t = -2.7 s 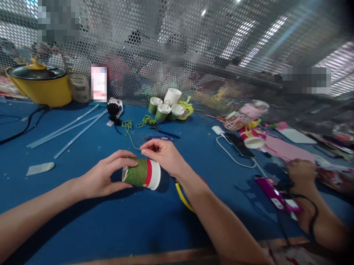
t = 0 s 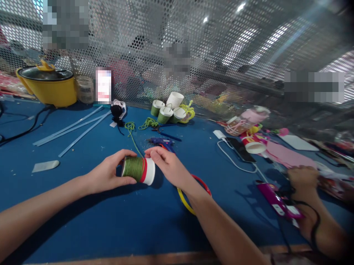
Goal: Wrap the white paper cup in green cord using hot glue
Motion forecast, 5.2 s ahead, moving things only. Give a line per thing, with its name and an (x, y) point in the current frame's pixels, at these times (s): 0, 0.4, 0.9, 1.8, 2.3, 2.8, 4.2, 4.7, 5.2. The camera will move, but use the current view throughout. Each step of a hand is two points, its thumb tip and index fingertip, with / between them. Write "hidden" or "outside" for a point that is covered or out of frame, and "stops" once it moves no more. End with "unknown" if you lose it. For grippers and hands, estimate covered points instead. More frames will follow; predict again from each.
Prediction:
white paper cup with red band and green wrapping: (139, 170) (141, 179) (140, 176) (136, 166) (133, 160) (133, 160) (136, 168) (136, 168) (134, 164)
blue hot glue gun: (161, 141) (161, 141) (165, 143) (171, 146) (170, 162) (169, 166) (171, 160) (170, 160) (172, 166)
left hand: (135, 180)/(136, 158) (135, 189)/(142, 164) (135, 183)/(142, 164) (131, 171)/(137, 156) (131, 166)/(134, 150) (130, 165)/(134, 150) (128, 172)/(139, 159) (129, 172)/(138, 159) (129, 171)/(136, 155)
right hand: (149, 150)/(145, 154) (148, 143)/(136, 158) (154, 134)/(151, 142) (166, 157)/(164, 156) (163, 169)/(168, 176) (163, 170)/(164, 176) (164, 166)/(169, 174) (165, 166)/(167, 172) (173, 174)/(163, 175)

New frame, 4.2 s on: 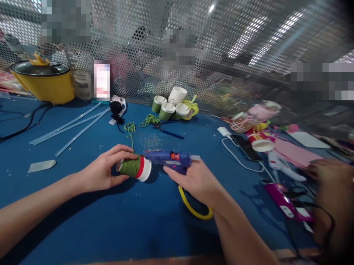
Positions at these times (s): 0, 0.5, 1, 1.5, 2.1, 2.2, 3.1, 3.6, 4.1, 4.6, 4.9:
blue hot glue gun: (172, 160) (171, 160) (174, 166) (172, 171) (173, 167) (174, 166) (171, 161) (174, 163) (179, 152) (169, 142) (162, 141)
right hand: (165, 166)/(170, 175) (166, 167)/(168, 172) (174, 174)/(164, 175) (176, 176)/(166, 175) (171, 172)/(164, 176) (170, 172)/(164, 175) (166, 168)/(166, 173) (169, 169)/(167, 173) (169, 160)/(173, 166) (166, 143)/(171, 152) (158, 140)/(158, 147)

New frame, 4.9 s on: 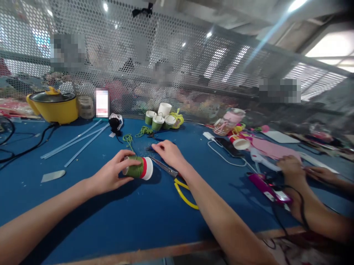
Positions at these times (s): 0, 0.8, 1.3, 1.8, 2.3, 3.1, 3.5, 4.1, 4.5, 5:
white paper cup with red band and green wrapping: (138, 168) (140, 172) (140, 173) (143, 176) (143, 176) (143, 176) (137, 161) (136, 164) (136, 167) (138, 174)
blue hot glue gun: (155, 144) hidden hidden (164, 151) stops
left hand: (130, 174)/(140, 164) (135, 178)/(137, 156) (136, 180)/(136, 163) (136, 185)/(139, 166) (136, 186)/(141, 169) (137, 186)/(143, 170) (134, 169)/(129, 154) (135, 170)/(135, 152) (134, 173)/(135, 153) (136, 184)/(139, 155)
right hand: (153, 145)/(153, 152) (142, 144)/(144, 148) (142, 142)/(146, 146) (139, 150)/(143, 153) (138, 155)/(143, 158) (137, 157)/(141, 161) (143, 149)/(140, 148) (143, 168)/(142, 150) (142, 171)/(141, 155) (151, 149)/(135, 158)

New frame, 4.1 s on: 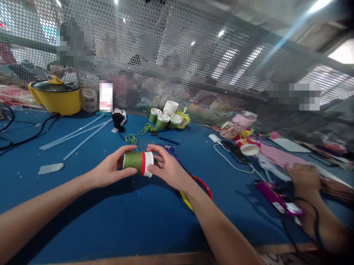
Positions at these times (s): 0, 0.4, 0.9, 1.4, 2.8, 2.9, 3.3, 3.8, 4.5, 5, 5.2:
white paper cup with red band and green wrapping: (138, 163) (138, 166) (140, 174) (141, 175) (137, 167) (137, 167) (137, 167) (136, 167) (135, 165) stops
blue hot glue gun: (171, 151) (171, 151) (171, 151) hidden (171, 159) (171, 160) (171, 160) (171, 162) (170, 166) (170, 171) (169, 171)
left hand: (137, 169)/(138, 149) (136, 172)/(138, 151) (138, 184)/(142, 153) (139, 184)/(142, 166) (134, 175)/(138, 158) (134, 175)/(138, 158) (134, 175)/(138, 158) (134, 174)/(137, 157) (134, 171)/(136, 156) stops
right hand: (146, 167)/(146, 148) (145, 171)/(144, 153) (156, 147)/(138, 156) (144, 136)/(142, 148) (163, 166)/(167, 174) (163, 167)/(167, 176) (162, 169)/(167, 175) (162, 170)/(171, 180) (164, 173)/(163, 178) (163, 175)/(168, 184) (163, 175)/(168, 184)

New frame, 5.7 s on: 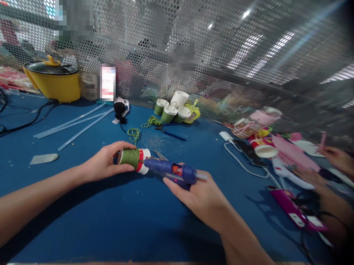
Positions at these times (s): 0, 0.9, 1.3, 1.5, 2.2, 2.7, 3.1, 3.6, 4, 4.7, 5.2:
white paper cup with red band and green wrapping: (135, 159) (137, 165) (137, 166) (137, 167) (136, 163) (135, 160) (134, 159) (134, 153) (133, 150) (142, 175) (143, 177)
blue hot glue gun: (174, 172) (174, 163) (174, 163) (176, 166) (177, 168) (176, 171) (174, 171) (180, 139) (171, 138) (168, 142) (168, 142)
left hand: (133, 167)/(135, 150) (132, 173)/(139, 156) (132, 174)/(139, 157) (131, 174)/(139, 157) (133, 171)/(137, 153) (134, 168)/(134, 151) (133, 165)/(134, 150) (132, 160)/(132, 143) (131, 158)/(132, 141) (133, 185)/(147, 171) (134, 188)/(148, 172)
right hand: (166, 176)/(169, 185) (167, 170)/(166, 177) (167, 170)/(168, 178) (168, 170)/(167, 179) (168, 176)/(166, 178) (167, 178)/(176, 192) (166, 178)/(165, 180) (171, 142)/(174, 150) (161, 138)/(169, 146) (139, 156)/(141, 158) (143, 147)/(137, 163)

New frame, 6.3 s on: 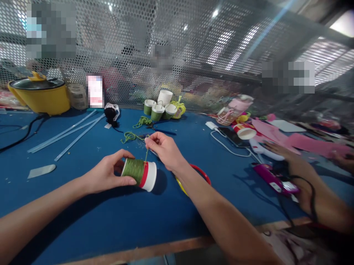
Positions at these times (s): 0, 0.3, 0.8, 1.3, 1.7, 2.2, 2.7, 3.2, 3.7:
white paper cup with red band and green wrapping: (139, 173) (140, 173) (141, 172) (140, 169) (140, 168) (140, 168) (141, 168) (139, 167) (134, 166)
left hand: (136, 180)/(134, 162) (135, 185)/(135, 162) (135, 186)/(137, 161) (134, 182)/(139, 164) (133, 176)/(138, 164) (133, 178)/(138, 165) (131, 174)/(139, 167) (135, 181)/(137, 151) (135, 171)/(134, 156)
right hand: (143, 138)/(149, 142) (141, 142)/(146, 146) (139, 146)/(144, 150) (137, 150)/(143, 153) (139, 147)/(144, 153) (139, 146)/(144, 152) (138, 147)/(143, 155) (137, 147)/(142, 154) (135, 149)/(142, 155)

